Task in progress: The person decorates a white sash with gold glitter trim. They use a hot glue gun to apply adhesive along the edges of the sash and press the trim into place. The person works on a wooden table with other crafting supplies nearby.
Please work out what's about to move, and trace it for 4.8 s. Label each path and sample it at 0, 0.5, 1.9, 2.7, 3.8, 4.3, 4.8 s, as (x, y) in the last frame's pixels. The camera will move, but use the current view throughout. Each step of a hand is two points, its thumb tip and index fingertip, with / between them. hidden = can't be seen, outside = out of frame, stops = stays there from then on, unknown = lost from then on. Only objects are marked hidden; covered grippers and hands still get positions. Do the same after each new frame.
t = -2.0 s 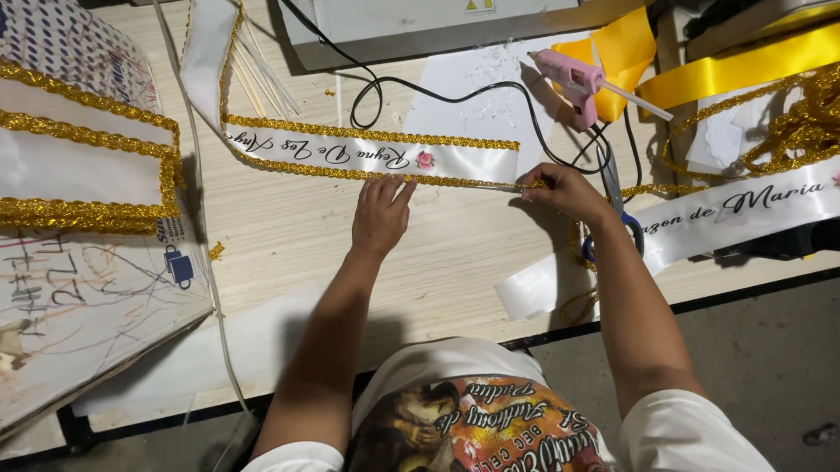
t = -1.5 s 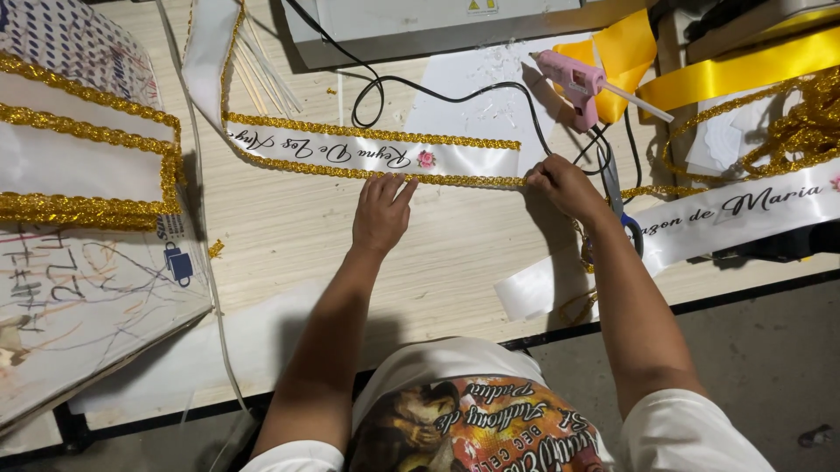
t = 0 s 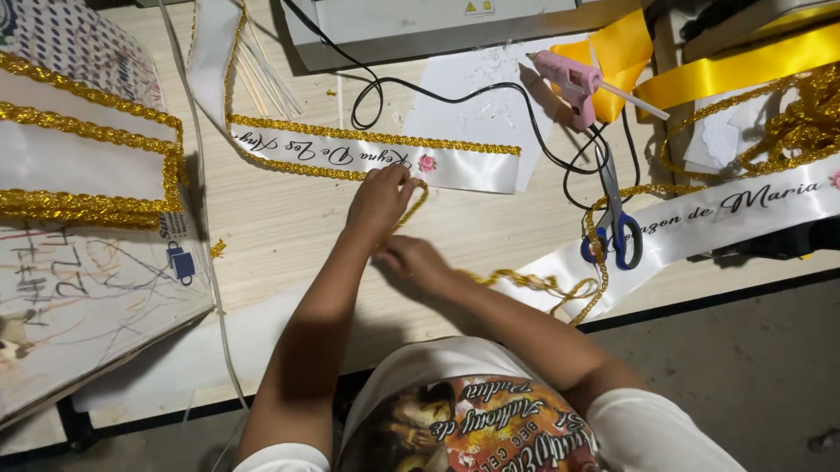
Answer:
pink hot glue gun: (572, 81) (572, 81) (572, 81) (572, 71) (630, 77) (528, 139) (462, 164)
gold glitter trim: (412, 210) (429, 236) (400, 266) (406, 272) (406, 270) (416, 269) (420, 266)
right hand: (380, 255)/(378, 252) (463, 218)/(467, 210) (396, 328)/(393, 319) (570, 90)/(582, 78) (622, 91)/(622, 78) (527, 151)/(522, 141) (465, 171)/(466, 165)

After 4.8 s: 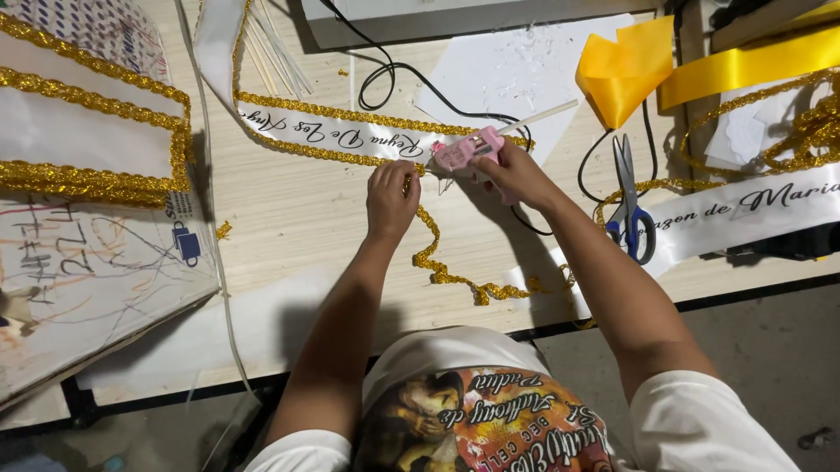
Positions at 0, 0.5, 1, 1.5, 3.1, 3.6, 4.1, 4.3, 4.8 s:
pink hot glue gun: (472, 152) (465, 150) (463, 150) (483, 154) (536, 164) (617, 101) (589, 86) stops
right hand: (475, 159)/(476, 153) (465, 160)/(472, 160) (465, 159)/(472, 161) (488, 163)/(493, 162) (539, 180)/(552, 170) (607, 118)/(605, 107) (604, 126)/(623, 121) (535, 184)/(537, 189) (427, 191)/(425, 184)

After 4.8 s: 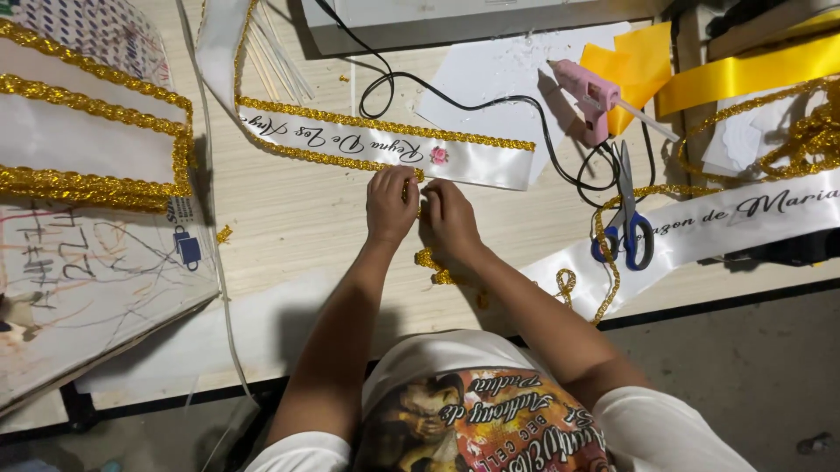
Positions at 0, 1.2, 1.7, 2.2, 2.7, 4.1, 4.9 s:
gold glitter trim: (425, 256) (465, 188) (477, 184) (477, 182) (478, 183) (467, 183) (475, 183)
left hand: (414, 180)/(411, 172) (419, 186)/(423, 175) (419, 186)/(423, 175) (418, 187)/(424, 176) (419, 187)/(424, 176) (427, 193)/(431, 176) (427, 193)/(430, 175)
right hand: (429, 195)/(427, 188) (483, 193)/(487, 193) (509, 187)/(513, 186) (508, 184)/(517, 184) (508, 186)/(519, 182) (468, 209)/(474, 182) (502, 201)/(501, 195)

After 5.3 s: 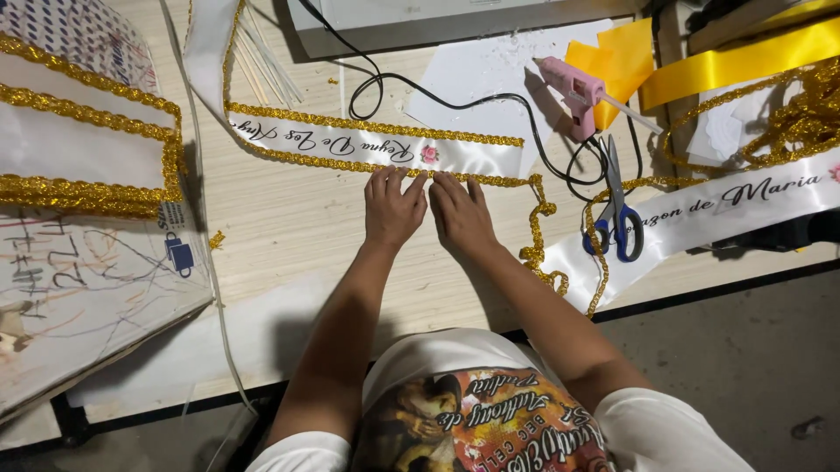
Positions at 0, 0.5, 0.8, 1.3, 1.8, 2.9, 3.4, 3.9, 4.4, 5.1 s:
gold glitter trim: (469, 178) (467, 176) (467, 176) (469, 175) (471, 173) (484, 174) (478, 174) (491, 171) (511, 175) (494, 212)
left hand: (420, 190)/(423, 171) (418, 189)/(422, 171) (419, 188)/(423, 171) (419, 187)/(424, 170) (419, 187)/(425, 170) (418, 174)/(418, 167) (387, 152)/(383, 143) (466, 185)/(469, 179) (499, 189)/(508, 177) (504, 185)/(505, 181)
right hand: (436, 205)/(436, 182) (479, 204)/(480, 184) (486, 206)/(486, 184) (446, 201)/(449, 179) (457, 200)/(456, 180) (535, 188)/(548, 168) (552, 185)/(552, 186) (531, 188)/(543, 162) (534, 178)/(537, 175) (490, 222)/(492, 208)

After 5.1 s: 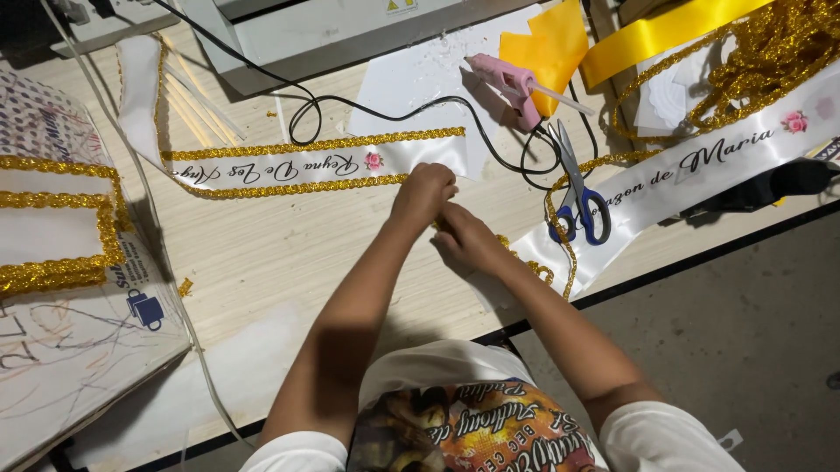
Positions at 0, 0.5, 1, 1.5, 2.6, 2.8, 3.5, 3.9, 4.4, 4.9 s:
pink hot glue gun: (508, 83) (510, 84) (521, 75) (506, 144) (487, 150) (491, 150) (500, 154) (537, 105) (523, 71) (524, 74)
gold glitter trim: (445, 216) (461, 233) (464, 233) (464, 228) (464, 228) (464, 228) (464, 228) (464, 227) (467, 228) (447, 217)
right hand: (441, 227)/(442, 213) (511, 108)/(527, 94) (527, 98)/(541, 90) (517, 158)/(517, 149) (495, 163)/(508, 150) (498, 163)/(509, 149) (508, 170)/(529, 156) (537, 128)/(537, 125) (521, 93)/(531, 91) (444, 225)/(452, 206)

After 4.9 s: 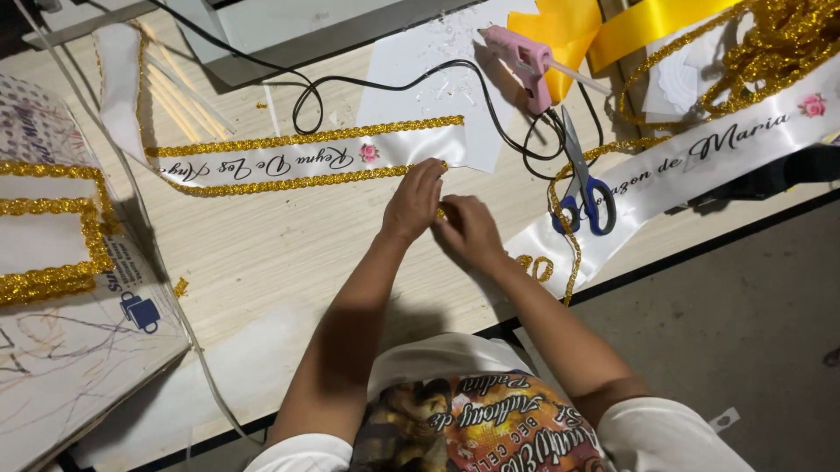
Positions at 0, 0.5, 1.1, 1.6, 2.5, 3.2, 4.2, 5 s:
gold glitter trim: (444, 210) (438, 202) (442, 186) (443, 175) (455, 168) (459, 167) (430, 174) (429, 172)
left hand: (436, 182)/(440, 167) (434, 181)/(442, 165) (428, 189)/(441, 169) (429, 174)/(437, 160) (442, 189)/(448, 168) (443, 192)/(452, 171) (386, 196)/(388, 177) (384, 196)/(386, 178)
right hand: (441, 218)/(449, 198) (446, 182)/(451, 177) (433, 197)/(454, 186) (441, 185)/(456, 191) (469, 165)/(478, 166) (474, 168)/(482, 156) (460, 195)/(455, 169) (472, 189)/(468, 167)

